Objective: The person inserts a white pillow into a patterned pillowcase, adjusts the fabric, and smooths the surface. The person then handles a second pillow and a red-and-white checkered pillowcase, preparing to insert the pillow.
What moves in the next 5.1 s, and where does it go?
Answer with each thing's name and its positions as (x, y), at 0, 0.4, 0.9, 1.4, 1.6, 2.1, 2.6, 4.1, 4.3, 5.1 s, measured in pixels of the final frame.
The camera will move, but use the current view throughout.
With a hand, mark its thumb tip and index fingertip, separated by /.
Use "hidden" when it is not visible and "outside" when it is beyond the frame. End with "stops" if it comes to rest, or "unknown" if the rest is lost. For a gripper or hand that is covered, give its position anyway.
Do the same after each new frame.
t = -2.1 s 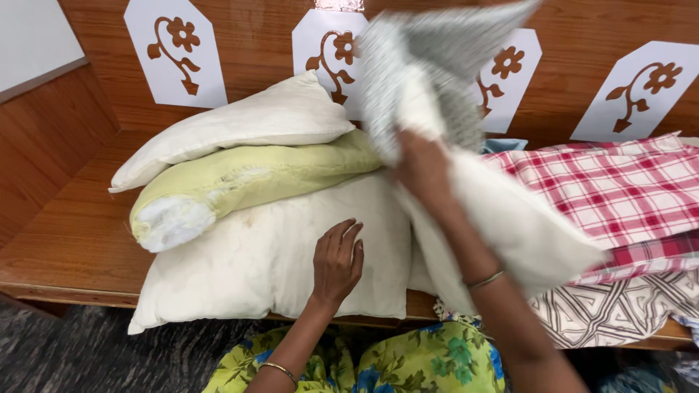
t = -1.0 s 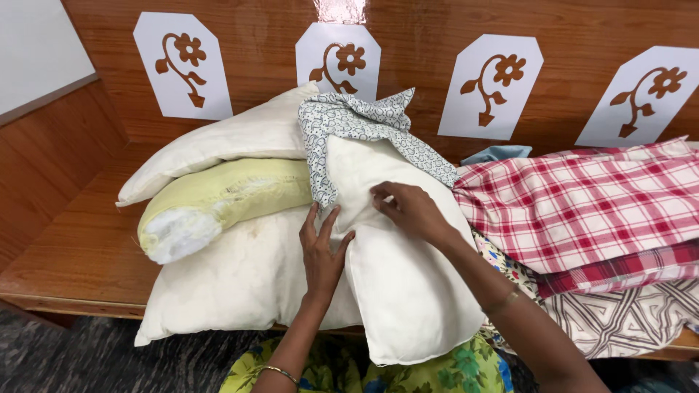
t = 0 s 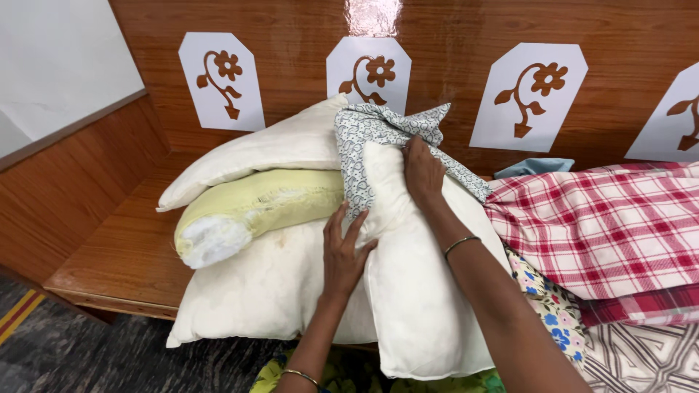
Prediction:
white pillow: (415, 267) (413, 293) (443, 282) (419, 301) (425, 303) (421, 331) (433, 344) (423, 332) (427, 360) (427, 350)
grey-and-white paisley pillowcase: (382, 129) (392, 147) (395, 169) (397, 178) (393, 176) (419, 190) (415, 199) (407, 197) (394, 206) (407, 204)
left hand: (375, 242)/(365, 211) (381, 240)/(357, 202) (361, 239)/(364, 212) (369, 245)/(380, 239) (374, 245)/(379, 238) (377, 254)/(392, 237) (394, 282)/(405, 276) (372, 273)/(380, 264) (369, 285)/(375, 279) (421, 304)/(420, 268)
right hand: (405, 148)/(414, 148) (388, 186)/(392, 186) (377, 253)/(378, 252) (429, 235)/(420, 226) (472, 205)/(468, 192) (466, 294)/(463, 279) (450, 307)/(464, 289) (391, 247)/(388, 219) (403, 313)/(397, 282) (487, 290)/(482, 282)

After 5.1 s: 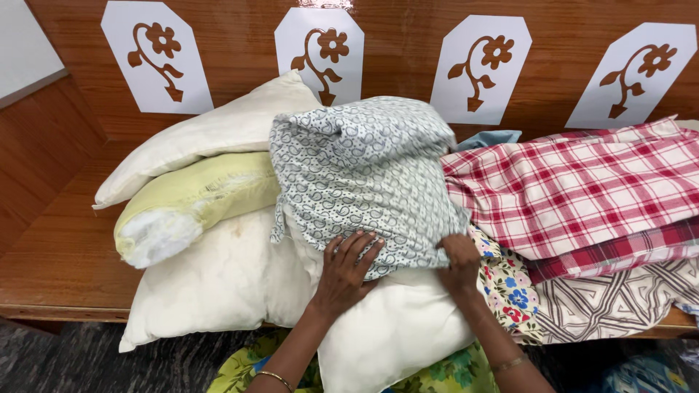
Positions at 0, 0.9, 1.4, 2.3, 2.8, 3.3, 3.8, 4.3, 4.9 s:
white pillow: (393, 319) (411, 328) (412, 316) (399, 321) (380, 323) (367, 335) (377, 339) (394, 327) (391, 311)
grey-and-white paisley pillowcase: (366, 180) (373, 193) (367, 182) (370, 171) (369, 177) (371, 187) (361, 195) (354, 194) (367, 176)
left hand: (385, 275)/(381, 241) (387, 293)/(379, 293) (390, 281)/(382, 284) (393, 282)/(387, 285) (340, 241)/(333, 247) (301, 233)/(301, 234) (297, 237)/(304, 251) (326, 234)/(304, 219) (340, 233)/(370, 209)
right hand: (446, 256)/(442, 249) (425, 242)/(423, 220) (374, 132)/(375, 82) (274, 166)/(262, 128) (339, 200)/(340, 184) (317, 241)/(318, 231) (332, 275)/(329, 269) (457, 235)/(442, 227) (468, 253)/(457, 236)

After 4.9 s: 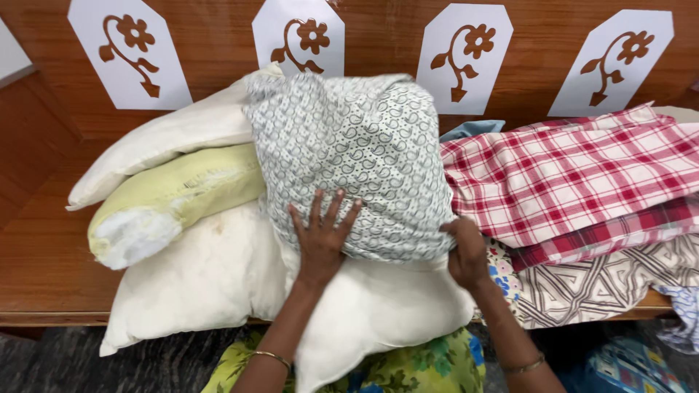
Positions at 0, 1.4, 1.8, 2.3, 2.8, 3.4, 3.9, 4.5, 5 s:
white pillow: (382, 306) (369, 331) (369, 326) (346, 332) (348, 339) (367, 333) (395, 321) (401, 320) (387, 324)
grey-and-white paisley pillowcase: (355, 169) (378, 188) (373, 189) (368, 188) (376, 187) (369, 186) stops
left hand: (328, 229)/(359, 203) (378, 266)/(356, 267) (313, 225)/(304, 227) (292, 217)/(291, 221) (313, 220)/(305, 226) (388, 283)/(376, 231) (367, 270)/(391, 238) (376, 273)/(388, 266) (398, 266)/(397, 227)
right hand: (458, 244)/(446, 228) (408, 306)/(414, 294) (370, 238)/(379, 232) (303, 265)/(320, 236) (326, 288)/(331, 272) (395, 292)/(397, 271) (446, 267)/(439, 250) (436, 241)/(438, 226) (413, 210)/(426, 194)

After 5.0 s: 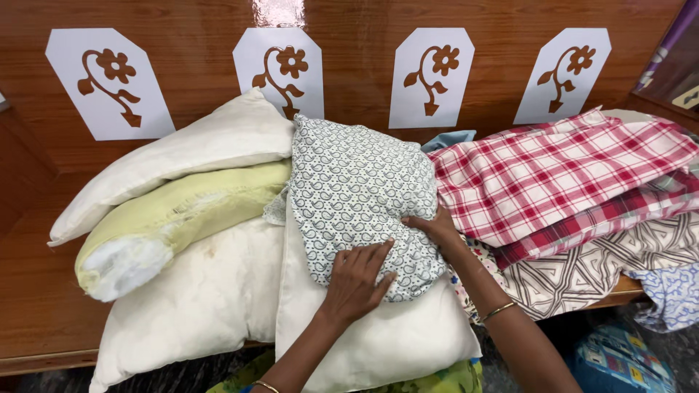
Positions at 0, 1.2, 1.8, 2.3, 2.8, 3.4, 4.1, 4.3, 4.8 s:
white pillow: (388, 333) (431, 215) (429, 215) (413, 249) (382, 269) (400, 269) (377, 285) (380, 290) (378, 301)
grey-and-white paisley pillowcase: (363, 202) (311, 171) (306, 169) (321, 176) (317, 169) (329, 180) (329, 185) (328, 185) (335, 182)
left hand: (395, 274)/(391, 237) (368, 246)/(352, 228) (339, 252)/(346, 218) (318, 246)/(318, 222) (318, 238)/(324, 222) (321, 278)/(325, 269) (317, 284)/(306, 278) (316, 285)/(305, 281) (377, 249)/(362, 229)
right hand: (404, 221)/(415, 205) (369, 268)/(369, 234) (400, 250)/(403, 242) (380, 257)/(378, 247) (383, 240)/(387, 228) (329, 264)/(321, 238) (395, 233)/(406, 223) (389, 232)/(418, 204) (403, 256)/(427, 226)

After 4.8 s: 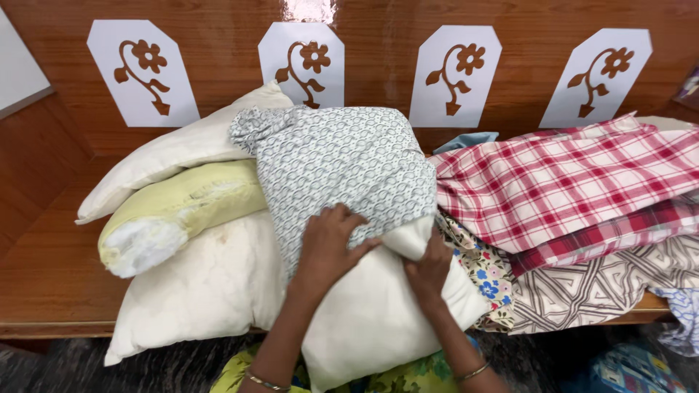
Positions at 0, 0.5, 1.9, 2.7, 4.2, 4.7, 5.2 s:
white pillow: (377, 297) (371, 310) (391, 308) (383, 286) (406, 280) (400, 274) (397, 272)
grey-and-white paisley pillowcase: (341, 175) (331, 191) (336, 195) (364, 152) (382, 185) (382, 181) (385, 179)
left hand: (379, 245)/(365, 224) (400, 233)/(408, 220) (376, 269)/(384, 260) (355, 236)/(361, 229) (305, 245)/(299, 224) (313, 242)/(321, 238) (315, 249)/(322, 239)
right hand: (406, 254)/(432, 226) (380, 293)/(393, 256) (390, 215)/(413, 192) (437, 193)/(459, 191) (355, 244)/(357, 236) (340, 232)/(348, 213) (345, 257)/(341, 226)

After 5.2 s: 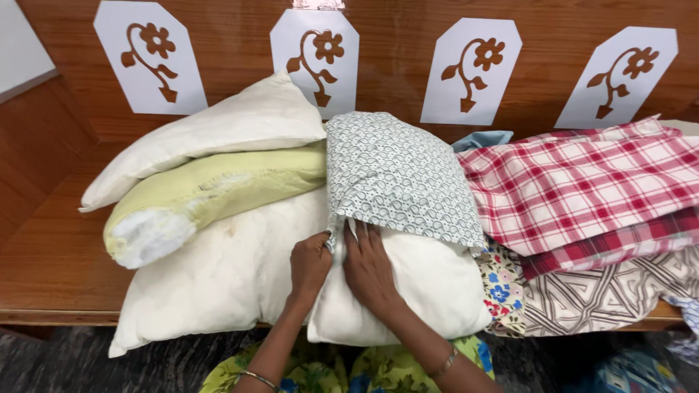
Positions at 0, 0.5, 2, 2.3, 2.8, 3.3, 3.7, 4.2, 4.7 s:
white pillow: (406, 273) (410, 277) (411, 287) (365, 277) (356, 269) (403, 276) (390, 246) (401, 229) (394, 237)
grey-and-white paisley pillowcase: (395, 177) (390, 179) (391, 180) (393, 185) (380, 168) (389, 182) (394, 166) (402, 160) (402, 158)
left hand: (322, 247)/(330, 237) (342, 263)/(329, 225) (459, 232)/(473, 213) (448, 243)/(460, 225) (425, 251)/(434, 237) (383, 240)/(398, 227) (336, 208)/(322, 184) (335, 210)/(332, 200) (333, 220)/(338, 214)
right hand: (353, 255)/(349, 225) (339, 259)/(339, 240) (447, 264)/(466, 254) (413, 293)/(420, 268) (402, 255)/(419, 229) (361, 343)/(384, 293) (384, 283)/(396, 250) (443, 247)/(442, 227) (359, 258)/(341, 226)

